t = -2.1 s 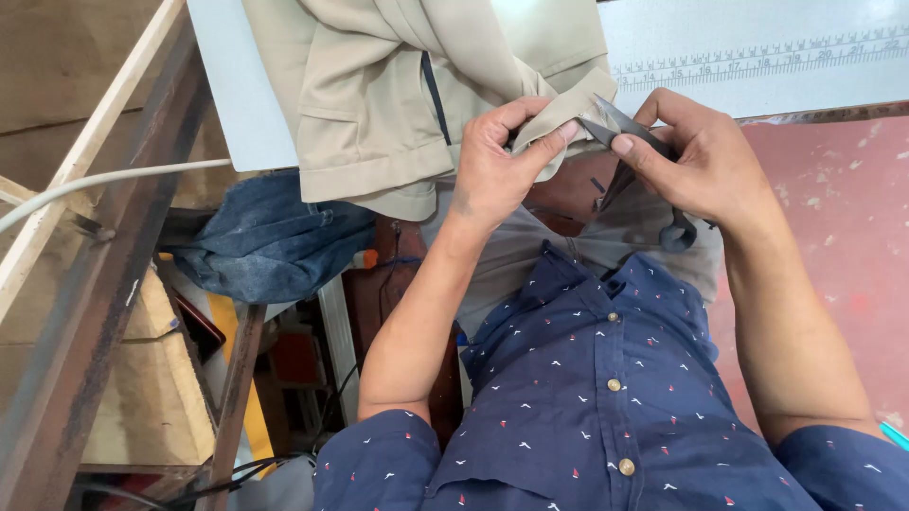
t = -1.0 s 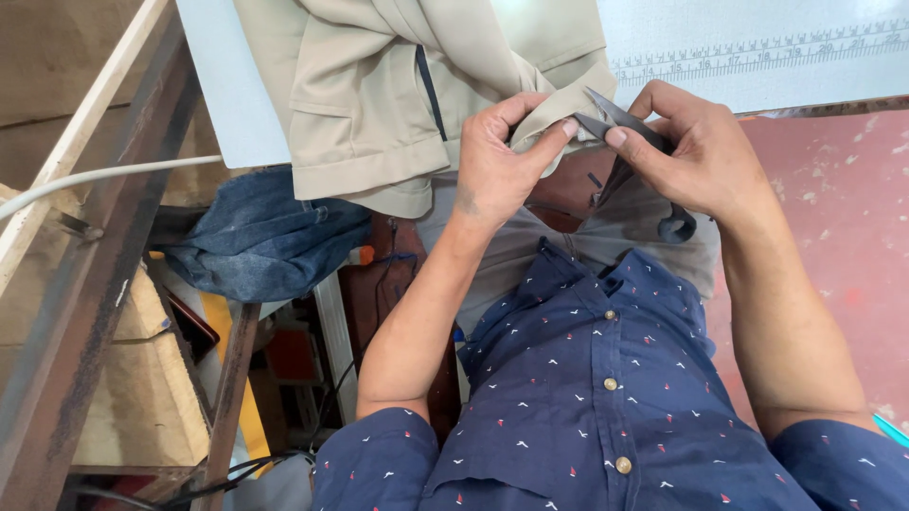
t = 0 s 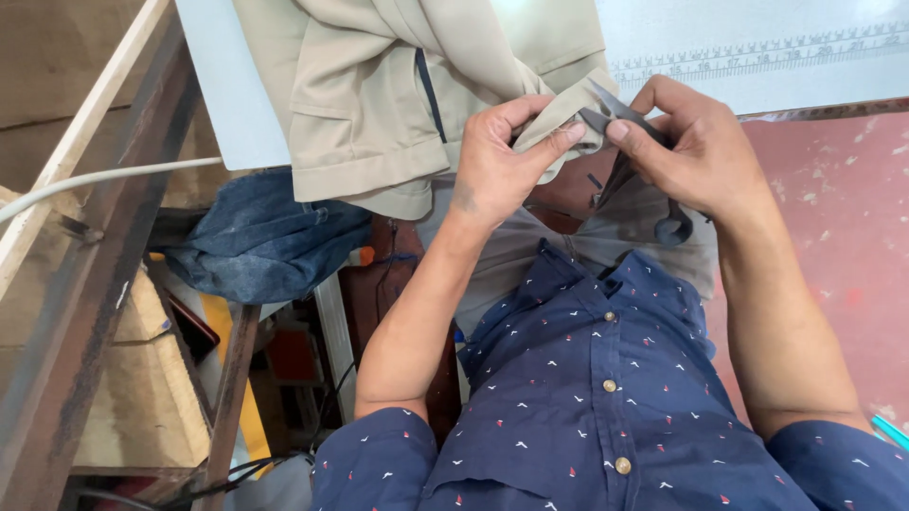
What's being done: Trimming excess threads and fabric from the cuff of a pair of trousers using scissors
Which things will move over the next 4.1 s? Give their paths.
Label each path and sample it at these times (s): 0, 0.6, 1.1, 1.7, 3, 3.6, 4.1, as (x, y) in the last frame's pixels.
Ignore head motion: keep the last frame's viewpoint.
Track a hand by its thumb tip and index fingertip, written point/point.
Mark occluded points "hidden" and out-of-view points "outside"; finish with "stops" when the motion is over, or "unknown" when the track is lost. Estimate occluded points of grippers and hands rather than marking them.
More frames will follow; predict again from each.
large metal tailor's scissors: (639, 145) (651, 140) (644, 139) (637, 148) (642, 139) (632, 115) (656, 161)
left hand: (583, 128)/(577, 114) (574, 129)/(576, 113) (568, 134)/(579, 119) (577, 129)/(570, 114) (543, 142)/(554, 125) (533, 154)/(532, 146) (557, 139)/(568, 112)
right hand: (612, 126)/(639, 140) (624, 118)/(652, 135) (606, 123)/(634, 139) (603, 131)/(631, 144) (612, 123)/(640, 139) (621, 112)/(619, 91) (635, 159)/(657, 164)

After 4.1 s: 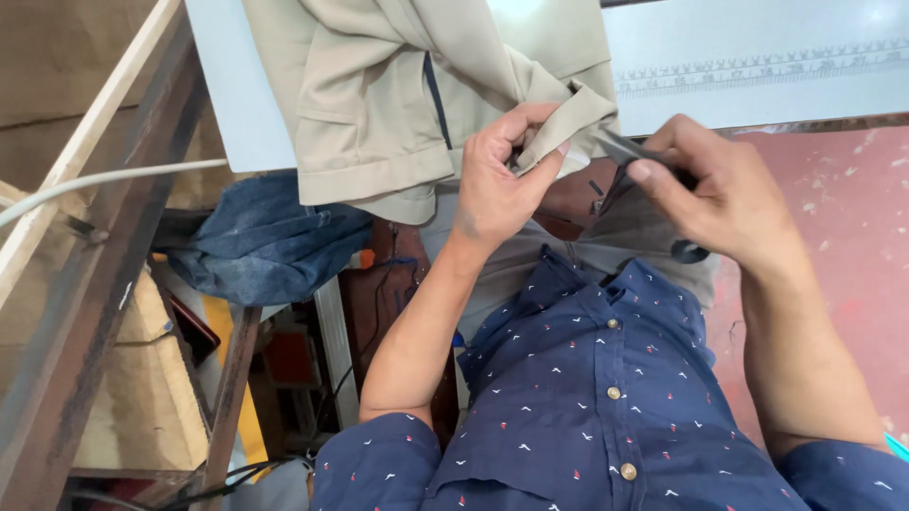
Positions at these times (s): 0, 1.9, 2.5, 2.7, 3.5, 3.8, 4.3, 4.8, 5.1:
large metal tailor's scissors: (660, 173) outside stops
left hand: (561, 147)/(572, 121) (543, 135)/(550, 152) (541, 127)/(546, 151) (546, 127)/(551, 150) (509, 94)/(518, 122) (481, 88)/(497, 100) (593, 119)/(593, 87) (593, 125)/(587, 86) (601, 122)/(593, 81)
right hand: (637, 168)/(659, 173) (671, 11)/outside (609, 104)/(610, 107) (591, 111)/(589, 106) (672, 104)/(675, 107) (825, 70)/(790, 102) (610, 148)/(630, 160) (630, 139)/(634, 153) (609, 156)/(621, 170)

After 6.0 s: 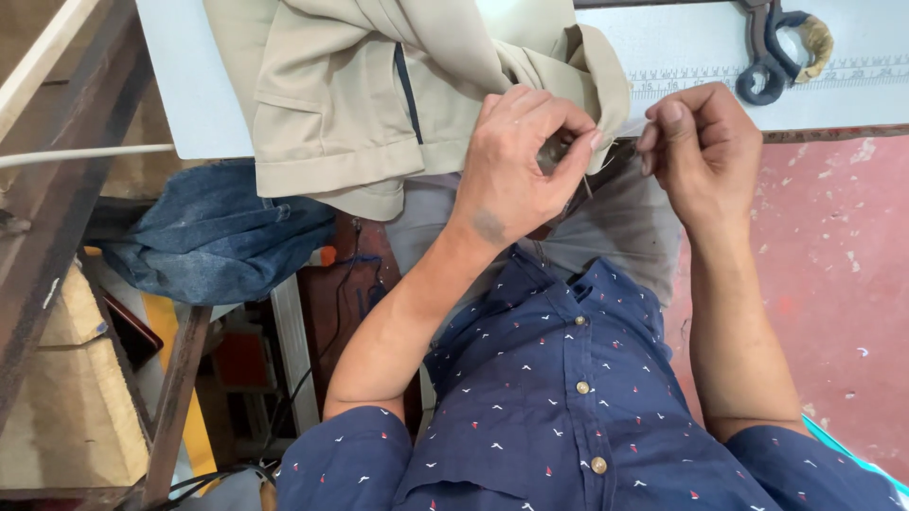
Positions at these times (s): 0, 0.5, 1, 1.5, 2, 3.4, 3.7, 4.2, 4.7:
beige trousers: (412, 68) (414, 60) (407, 50) (410, 46) (411, 49) (417, 37) (415, 46) stops
left hand: (591, 134)/(584, 148) (612, 115)/(619, 114) (579, 118)/(574, 137) (602, 79)/(589, 90) (599, 79)/(588, 105) (603, 76)/(584, 90) (597, 75)/(579, 91) (600, 62)/(581, 81) (595, 87)/(590, 88)
right hand: (665, 101)/(654, 123) (632, 122)/(628, 155) (650, 86)/(630, 69) (622, 82)/(616, 69) (614, 101)/(631, 125) (683, 49)/(680, 71) (699, 46)/(697, 79) (646, 102)/(642, 131) (647, 75)/(652, 101)

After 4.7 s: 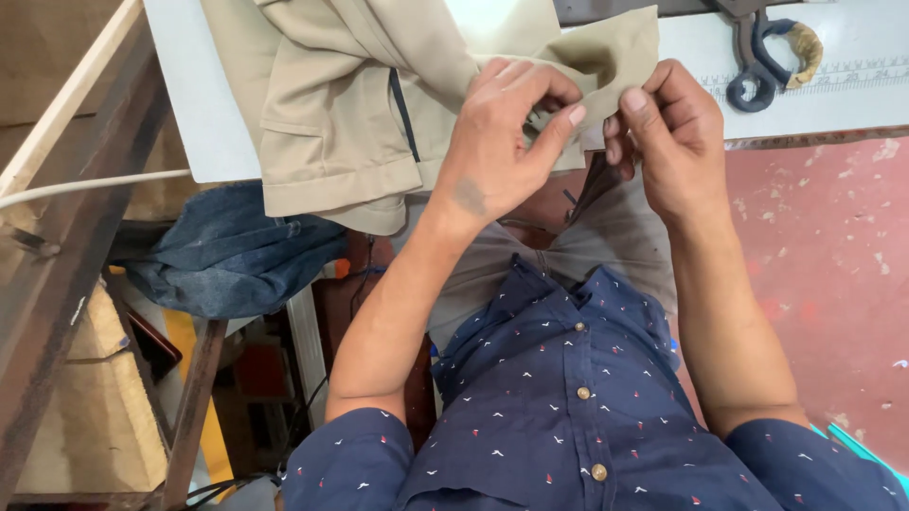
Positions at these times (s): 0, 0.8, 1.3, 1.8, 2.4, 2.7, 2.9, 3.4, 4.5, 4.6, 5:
left hand: (575, 107)/(571, 108) (582, 96)/(572, 109) (585, 92)/(578, 107) (594, 88)/(582, 104) (598, 92)/(583, 109) (593, 88)/(584, 102) stops
right hand: (630, 92)/(637, 116) (615, 111)/(629, 116) (631, 98)/(637, 104) (627, 101)/(638, 100) (615, 103)/(622, 114) (632, 107)/(631, 110) (623, 103)/(621, 108) (618, 101)/(614, 107) (620, 107)/(618, 111) (619, 104)/(615, 112) (642, 114)/(642, 108)

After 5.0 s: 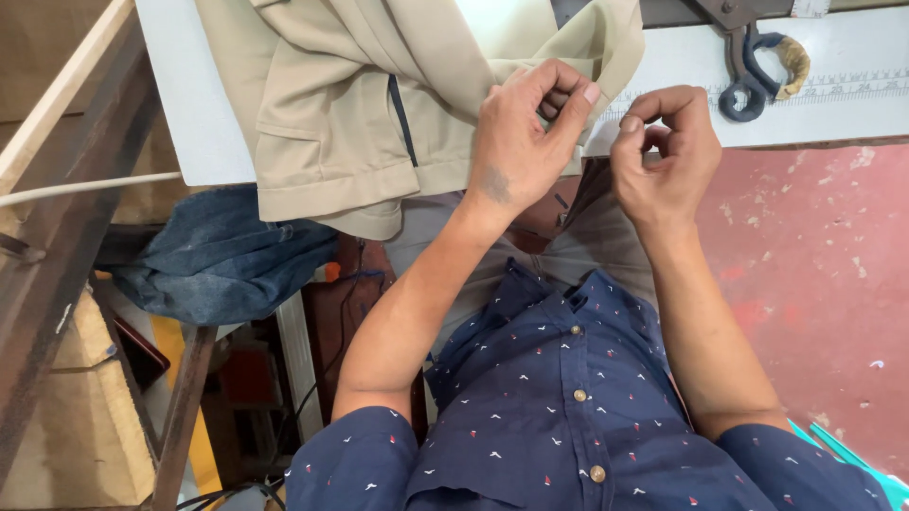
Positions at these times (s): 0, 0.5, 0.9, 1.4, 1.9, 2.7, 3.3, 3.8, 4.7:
left hand: (591, 94)/(586, 113) (580, 99)/(579, 100) (580, 103)/(571, 117) (618, 104)/(604, 120) (619, 98)/(610, 113) (616, 98)/(615, 107) (611, 92)/(607, 104) (614, 93)/(608, 103) (610, 86)/(594, 107)
right hand: (638, 124)/(638, 119) (635, 81)/(636, 100) (625, 79)/(635, 102) (669, 92)/(671, 107) (667, 102)/(675, 99) (655, 114)/(660, 120) (642, 120)/(643, 123) (652, 104)/(654, 111) (633, 101)/(637, 116)

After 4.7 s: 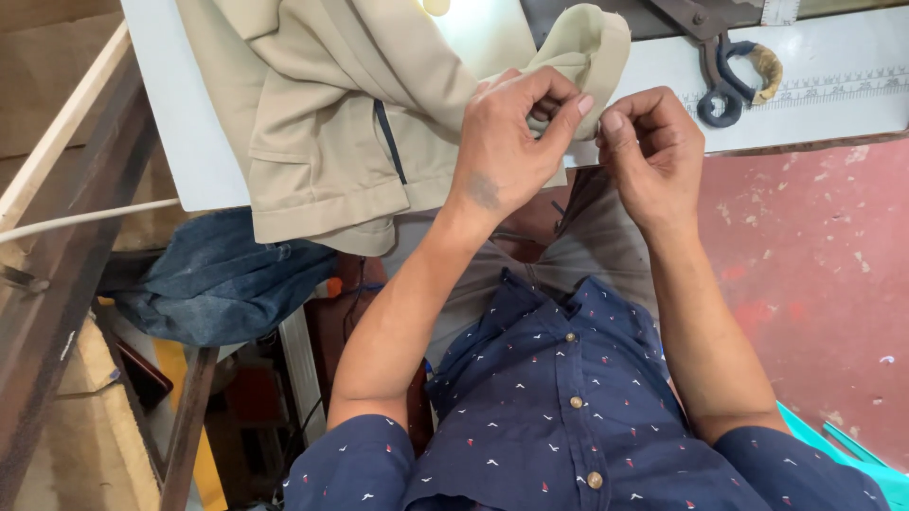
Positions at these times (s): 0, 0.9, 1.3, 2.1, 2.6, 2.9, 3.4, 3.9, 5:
left hand: (583, 102)/(569, 123) (583, 94)/(572, 110) (578, 109)/(566, 130) (572, 92)/(563, 110) (568, 83)/(558, 110) (562, 77)/(554, 104) (544, 64)/(538, 95) (511, 59)/(515, 84) (511, 64)/(516, 81)
right hand: (609, 115)/(615, 128) (611, 117)/(610, 122) (630, 90)/(629, 102) (585, 116)/(595, 120) (612, 113)/(606, 130) (573, 123)/(589, 128) (613, 116)/(610, 131) (614, 115)/(602, 126) (581, 134)/(593, 132)

